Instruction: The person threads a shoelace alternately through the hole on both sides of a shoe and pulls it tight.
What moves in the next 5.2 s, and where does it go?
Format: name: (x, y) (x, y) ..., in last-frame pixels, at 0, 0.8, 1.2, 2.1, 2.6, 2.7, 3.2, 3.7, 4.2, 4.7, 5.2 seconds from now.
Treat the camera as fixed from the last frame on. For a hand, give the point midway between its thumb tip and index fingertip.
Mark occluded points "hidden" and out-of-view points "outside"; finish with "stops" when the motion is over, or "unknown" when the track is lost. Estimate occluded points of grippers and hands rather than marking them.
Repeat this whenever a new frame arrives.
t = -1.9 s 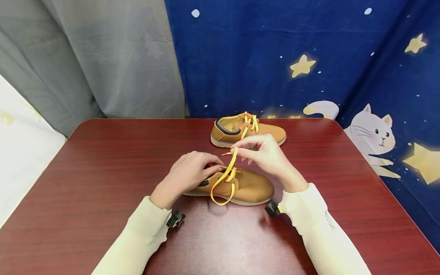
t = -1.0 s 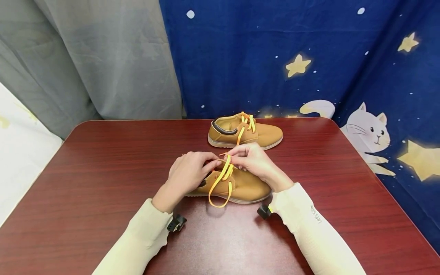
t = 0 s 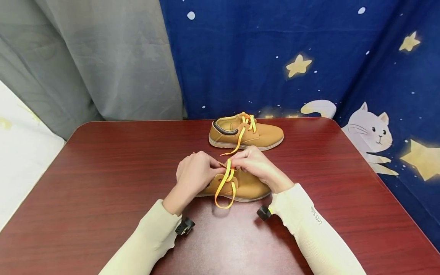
yellow-orange shoelace: (228, 178) (227, 179) (227, 178) (227, 176) (223, 173) (222, 172) (216, 170) (213, 170) (210, 171) (211, 171) (218, 162)
left hand: (222, 170) (220, 174) (213, 176) (210, 174) (195, 177) (190, 176) (171, 179) (162, 186) (151, 187) (161, 184) (188, 169)

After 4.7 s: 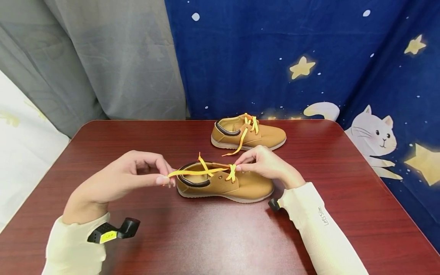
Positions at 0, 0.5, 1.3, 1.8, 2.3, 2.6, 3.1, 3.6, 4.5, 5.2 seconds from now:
yellow-orange shoelace: (213, 171) (220, 163) (215, 166) (219, 162) (221, 161) (221, 162) (221, 162) (220, 162) (221, 164) (223, 166)
left hand: (164, 183) (190, 169) (208, 164) (216, 163) (218, 167) (217, 169) (216, 170) (215, 168) (214, 171) (214, 177)
right hand: (232, 169) (231, 169) (232, 167) (223, 180) stops

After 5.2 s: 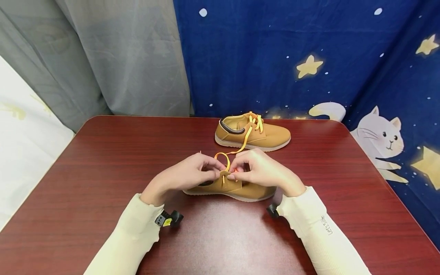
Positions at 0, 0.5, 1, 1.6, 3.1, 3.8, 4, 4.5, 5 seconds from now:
yellow-orange shoelace: (228, 165) (228, 165) (228, 164) (228, 164) (221, 175) (220, 176) (219, 176) (220, 181) (220, 181)
left hand: (218, 176) (221, 181) (223, 174) (223, 179) (213, 191) (198, 196) (195, 198) (192, 212) (195, 209)

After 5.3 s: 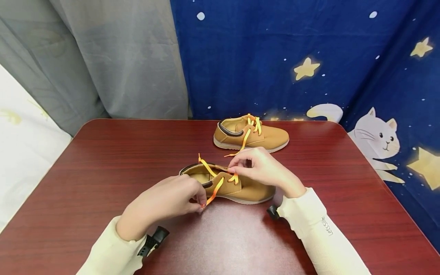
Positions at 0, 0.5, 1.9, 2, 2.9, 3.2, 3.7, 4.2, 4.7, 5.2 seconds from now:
yellow-orange shoelace: (219, 184) (219, 184) (219, 182) (219, 182) (216, 172) (216, 172) (218, 176) (222, 179) stops
left hand: (196, 210) (204, 190) (205, 157) (207, 152) (187, 130) (185, 125) (198, 137) (214, 165) (215, 173) (217, 172)
right hand: (226, 172) (223, 169) (224, 171) (223, 170) (224, 172) (224, 171) (224, 167) stops

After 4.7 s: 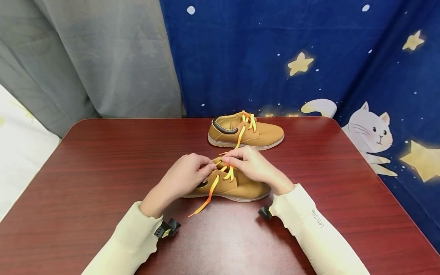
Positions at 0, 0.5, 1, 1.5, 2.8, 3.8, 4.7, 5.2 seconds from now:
right hand: (218, 161) (218, 163) (218, 164) (217, 159) (220, 146) (237, 106) (229, 120) (222, 149)

